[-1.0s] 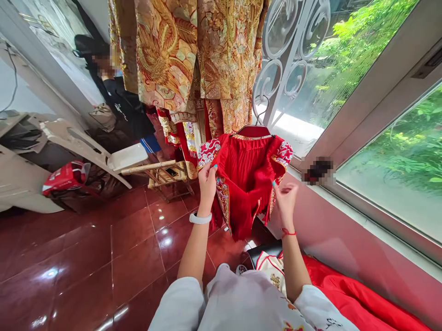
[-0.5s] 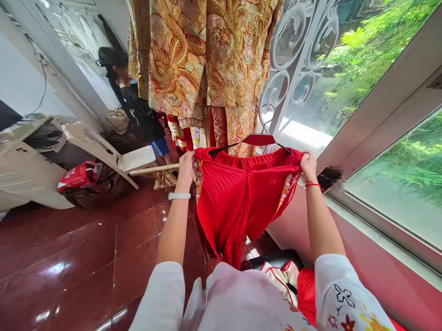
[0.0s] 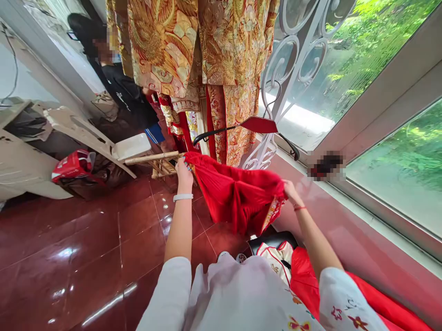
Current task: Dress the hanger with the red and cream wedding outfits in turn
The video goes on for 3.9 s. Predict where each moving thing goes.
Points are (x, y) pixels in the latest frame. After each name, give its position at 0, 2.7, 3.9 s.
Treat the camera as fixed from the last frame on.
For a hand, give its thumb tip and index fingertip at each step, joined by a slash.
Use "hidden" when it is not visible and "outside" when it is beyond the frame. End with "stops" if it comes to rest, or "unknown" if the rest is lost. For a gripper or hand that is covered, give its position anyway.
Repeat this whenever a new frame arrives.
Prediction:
red embroidered wedding jacket: (238, 195) (242, 256) (254, 240)
right hand: (281, 178)/(280, 182) (252, 239)/(246, 240) (289, 210)/(284, 209)

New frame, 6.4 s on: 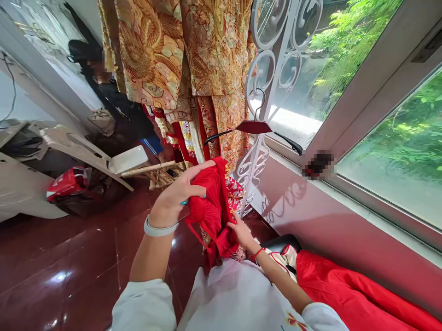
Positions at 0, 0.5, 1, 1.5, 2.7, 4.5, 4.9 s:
red embroidered wedding jacket: (215, 210) (235, 205) (242, 185) (248, 183) (258, 183) (254, 183) (245, 178)
left hand: (204, 190)/(212, 165) (191, 173)/(201, 166) (199, 145)/(208, 140) (227, 135)/(233, 129) (233, 138)/(237, 133) (218, 135)/(219, 135) (239, 190)/(241, 180)
right hand: (236, 230)/(228, 226) (286, 179)/(280, 178) (294, 158)/(286, 137) (294, 164)/(279, 147) (291, 133)/(279, 130) (302, 153)/(300, 140) (286, 160)/(294, 145)

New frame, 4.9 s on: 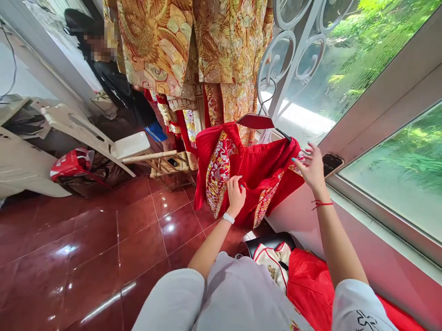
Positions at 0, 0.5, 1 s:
red embroidered wedding jacket: (247, 175) (246, 183) (247, 189)
left hand: (240, 187)/(242, 177) (242, 176)/(229, 162) (259, 197)/(256, 189)
right hand: (292, 160)/(302, 144) (279, 171)/(283, 174) (275, 193)/(276, 194)

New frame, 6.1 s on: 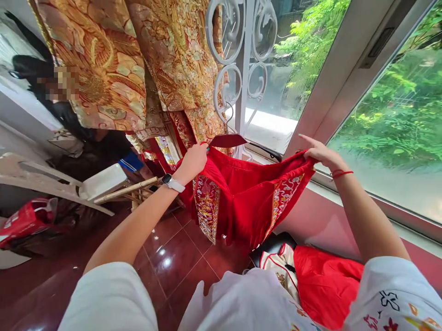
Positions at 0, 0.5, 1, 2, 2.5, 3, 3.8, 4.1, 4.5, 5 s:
red embroidered wedding jacket: (245, 195) (251, 192) (250, 192) (225, 189) (228, 192) (230, 194) (227, 188) stops
left hand: (203, 152)/(206, 151) (210, 154)/(213, 154) (206, 156)/(209, 155) (192, 146)/(196, 135) (199, 153)/(197, 154) (202, 157)/(199, 156) (194, 171)/(195, 155) (189, 170)/(193, 155) (185, 169)/(193, 154) (196, 172)/(194, 155)
right hand: (303, 159)/(299, 137) (299, 143)/(288, 121) (299, 122)/(296, 95) (264, 155)/(252, 144) (266, 158)/(253, 146) (268, 159)/(256, 152) (262, 166)/(261, 143) (278, 166)/(268, 155) (279, 150)/(269, 145) (260, 165)/(264, 164)

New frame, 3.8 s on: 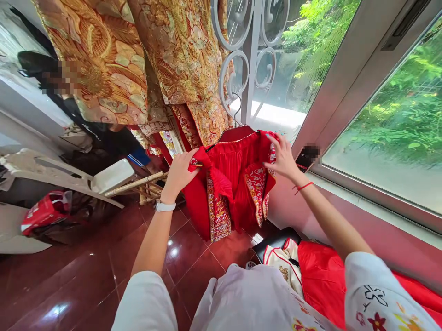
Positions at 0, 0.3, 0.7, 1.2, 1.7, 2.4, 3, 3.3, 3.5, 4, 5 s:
left hand: (198, 166)/(199, 150) (192, 165)/(197, 150) (189, 164)/(196, 149) (199, 167)/(197, 150) (198, 165)/(198, 154) (226, 216)/(224, 204) (239, 232)/(243, 231) (236, 237)/(242, 239) (234, 241)/(240, 245) (238, 226)/(240, 217) (233, 228)/(238, 224)
right hand: (267, 161)/(266, 137) (284, 161)/(273, 150) (285, 145)/(275, 140) (266, 160)/(269, 159) (253, 155)/(256, 158) (239, 201)/(238, 193) (242, 227)/(239, 227) (241, 227)/(240, 228) (243, 216)/(241, 218) (240, 228)/(241, 232) (268, 158)/(271, 166)

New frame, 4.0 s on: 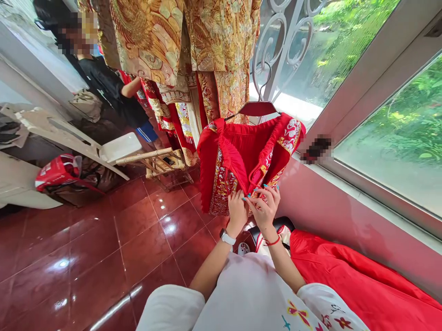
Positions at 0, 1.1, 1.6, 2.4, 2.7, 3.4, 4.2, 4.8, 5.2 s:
left hand: (244, 199)/(247, 193) (240, 200)/(243, 198) (243, 201)/(245, 196) (248, 200)/(249, 195) (245, 201)/(246, 196) (245, 200)/(245, 194) (247, 201)/(248, 196) (228, 176)/(231, 178) unknown
right hand: (248, 198)/(248, 202) (290, 129)/(290, 139) (247, 172)/(245, 165) (253, 169)/(248, 170) (256, 164)/(251, 167) (246, 168)/(245, 164) (251, 169)/(247, 166) (273, 153)/(279, 140) (294, 142)/(291, 122)

